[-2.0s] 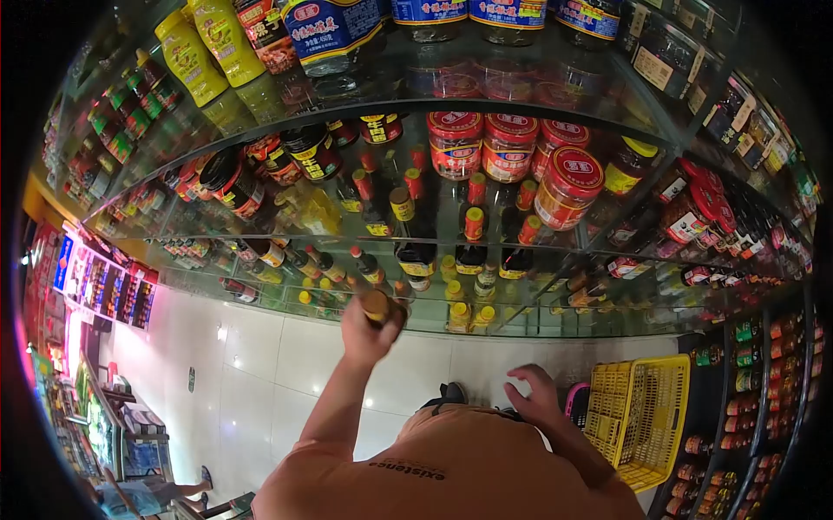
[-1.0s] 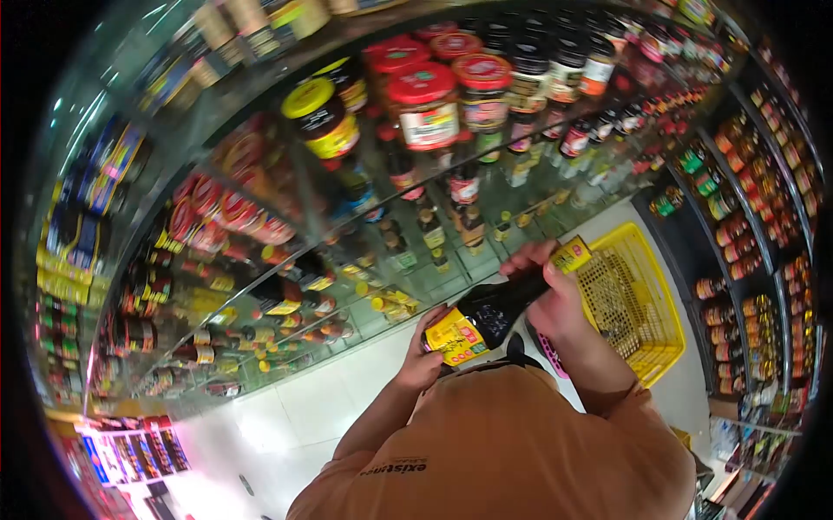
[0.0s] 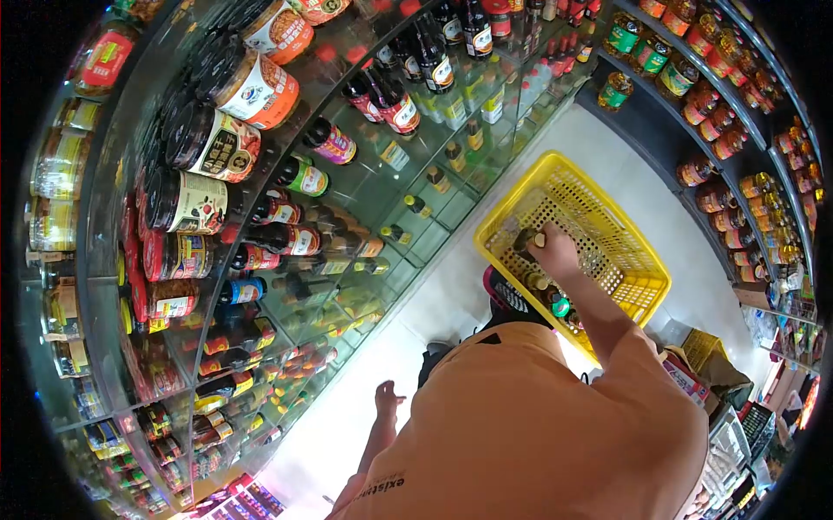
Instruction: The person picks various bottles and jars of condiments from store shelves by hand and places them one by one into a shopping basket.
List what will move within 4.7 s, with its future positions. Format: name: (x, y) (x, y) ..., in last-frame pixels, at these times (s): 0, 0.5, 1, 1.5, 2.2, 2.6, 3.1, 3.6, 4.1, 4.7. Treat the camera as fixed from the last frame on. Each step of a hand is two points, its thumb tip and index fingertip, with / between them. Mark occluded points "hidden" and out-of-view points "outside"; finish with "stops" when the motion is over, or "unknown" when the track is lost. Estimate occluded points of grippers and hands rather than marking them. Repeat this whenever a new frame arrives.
dark soy sauce bottle with yellow label: (530, 242) (515, 259) hidden hidden hidden hidden hidden hidden hidden hidden
black-lidded sauce jar with red and black label: (163, 456) (163, 456) (163, 456) (163, 456) (195, 472) (258, 443) (319, 399) (510, 258) (496, 236) hidden
left hand: (391, 381)/(391, 379) (411, 413)/(406, 408) (374, 415)/(369, 411) (178, 462)/(178, 472) (207, 466)/(197, 478) (278, 447)/(246, 445) (343, 412)/(297, 397) (406, 353)/(401, 344) (411, 421)/(411, 422) (417, 430)/(418, 432)
right hand: (530, 245)/(544, 237) (516, 265)/(528, 257) (515, 262)/(523, 259) (468, 288)/(475, 272) (355, 389)/(350, 385) (261, 446)/(237, 415) (345, 399)/(324, 367) (517, 253)/(520, 237) (495, 245)/(499, 232) (494, 252)/(493, 242)

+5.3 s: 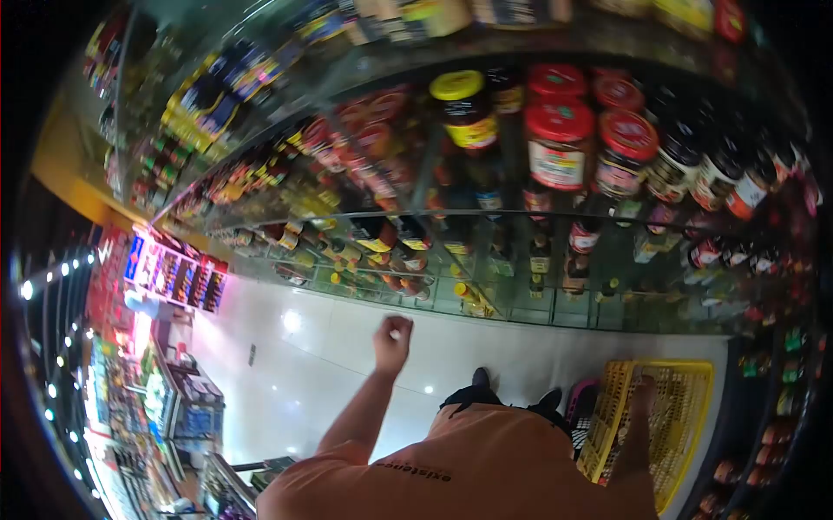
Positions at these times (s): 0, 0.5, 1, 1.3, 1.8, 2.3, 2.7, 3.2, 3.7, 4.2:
red-lidded chili paste jar: (381, 162) (381, 162) (373, 161) (351, 292) (547, 412) (663, 465) (624, 473) (614, 466) hidden hidden
left hand: (409, 323)/(405, 324) (309, 180)/(280, 157) (376, 199)/(350, 165) (355, 322)/(341, 261) (520, 396)/(535, 392) (589, 400)/(587, 398) (490, 401)/(488, 397) (487, 412)/(481, 407) (495, 406)/(495, 402) (380, 281)/(385, 282)
right hand: (643, 380)/(642, 379) (550, 401)/(551, 396) (502, 396)/(503, 394) (483, 380)/(484, 376) (551, 435)/(576, 397) (653, 475)/(669, 464) (618, 474)/(628, 474) (612, 468)/(620, 468) (637, 464)/(642, 465) (619, 407)/(618, 405)

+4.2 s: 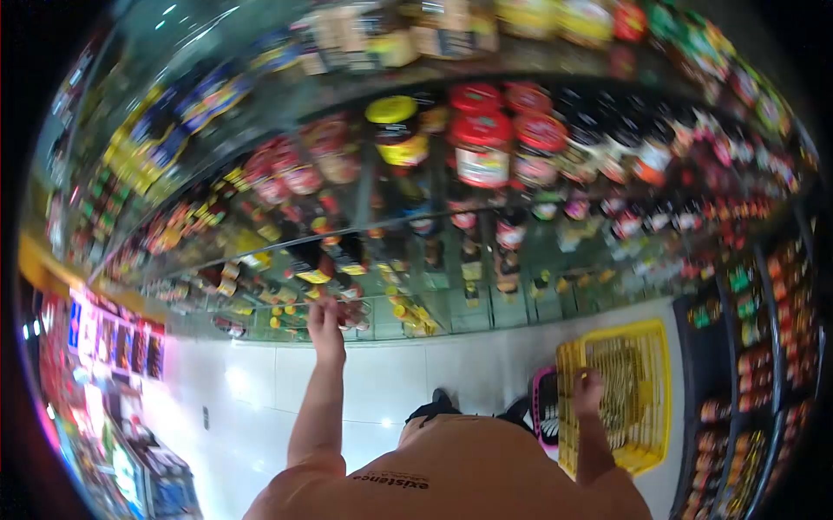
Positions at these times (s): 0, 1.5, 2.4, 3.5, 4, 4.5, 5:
blue-lidded jar with blue label: (159, 135) (121, 235) (547, 390) hidden hidden hidden hidden
left hand: (332, 303)/(336, 304) (155, 216)/(134, 196) (528, 390)/(534, 370) (432, 427)/(427, 427) (437, 434)/(431, 434) (402, 435)/(401, 437) (347, 423)/(348, 426)
right hand: (582, 376)/(581, 375) (509, 413)/(509, 413) (559, 406)/(561, 375) (603, 417)/(604, 424) (613, 411)/(617, 413) (573, 379)/(572, 375) (513, 441)/(517, 442)

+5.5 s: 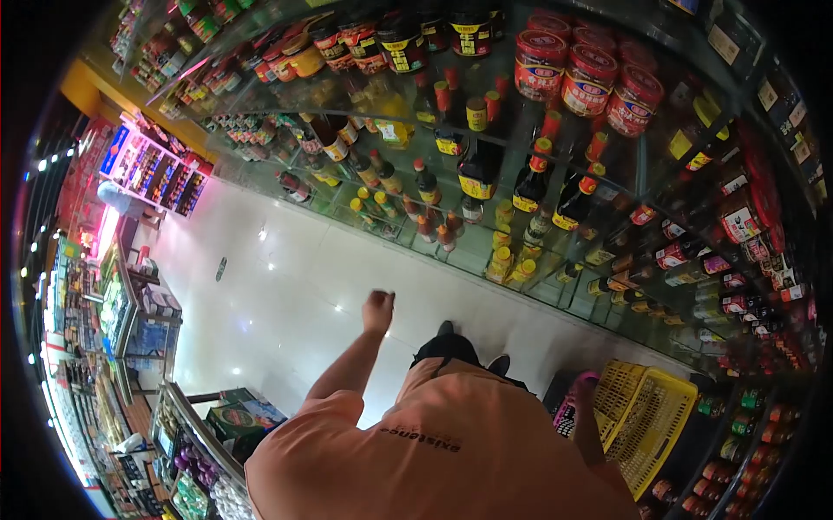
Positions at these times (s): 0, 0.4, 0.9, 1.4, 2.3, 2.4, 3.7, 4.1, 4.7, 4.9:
clear bottle of yellow oil: (391, 120) (391, 120) (377, 144) (452, 271) (598, 386) (636, 423) (613, 436) hidden hidden hidden
left hand: (392, 294)/(388, 298) (382, 131)/(358, 119) (387, 144)/(366, 128) (431, 268)/(448, 240) (599, 365)/(602, 359) (594, 372)/(594, 363) (502, 383)/(497, 378) (464, 366)/(460, 362) (320, 171)/(307, 170) (305, 134)/(283, 137)
right hand: (576, 381)/(572, 386) (533, 394)/(532, 396) (490, 366)/(494, 363) (453, 268)/(470, 252) (643, 429)/(651, 420) (657, 452)/(665, 446) (621, 438)/(621, 444) (618, 437)/(622, 443) (563, 396)/(567, 393) (500, 383)/(505, 379)

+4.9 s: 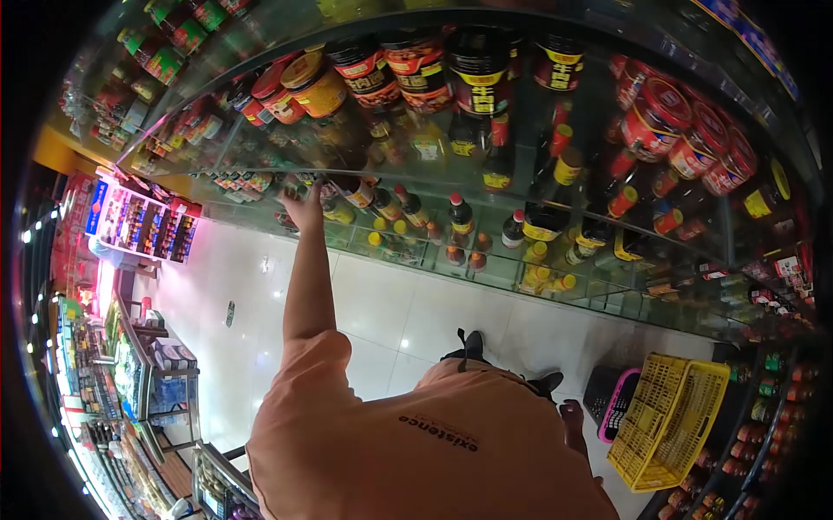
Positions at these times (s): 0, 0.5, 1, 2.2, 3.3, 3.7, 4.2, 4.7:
small dark bottle with green cap: (292, 187) (305, 195) (455, 309) (709, 442) (671, 424) hidden hidden hidden
left hand: (317, 182)/(288, 187) (326, 193)/(313, 198) (463, 330)/(443, 322) (577, 364)/(571, 360) (553, 415)/(546, 413) (541, 364)/(531, 354) (549, 307)/(542, 277) (542, 292)/(542, 280)
right hand: (564, 407)/(567, 401) (567, 402)/(567, 401) (557, 394)/(558, 388) (708, 438)/(705, 442) (673, 423)/(672, 425) (669, 431)/(669, 433) (599, 454)/(598, 454) (605, 450)/(606, 449)

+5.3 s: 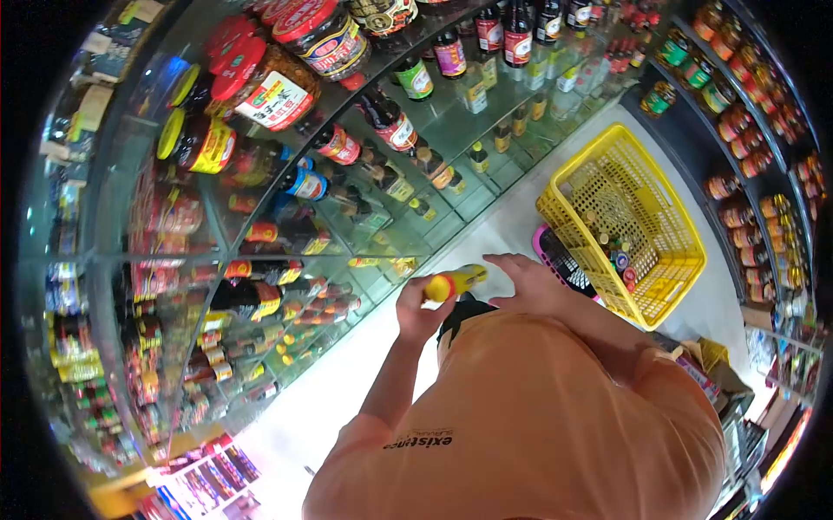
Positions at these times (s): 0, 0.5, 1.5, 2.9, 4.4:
yellow bottle with red-banded cap: (453, 282) (574, 245) (629, 209) hidden hidden
yellow squeeze bottle with yellow cap: hidden hidden hidden (86, 314) (92, 340)
left hand: (456, 297)/(435, 278) (561, 293)/(545, 257) (457, 382)/(458, 382) (418, 412)/(421, 412) (84, 369)/(76, 372)
right hand: (495, 293)/(492, 263) (598, 239)/(600, 211) (625, 211)/(636, 198) (510, 308)/(508, 299) (456, 281)/(459, 283)

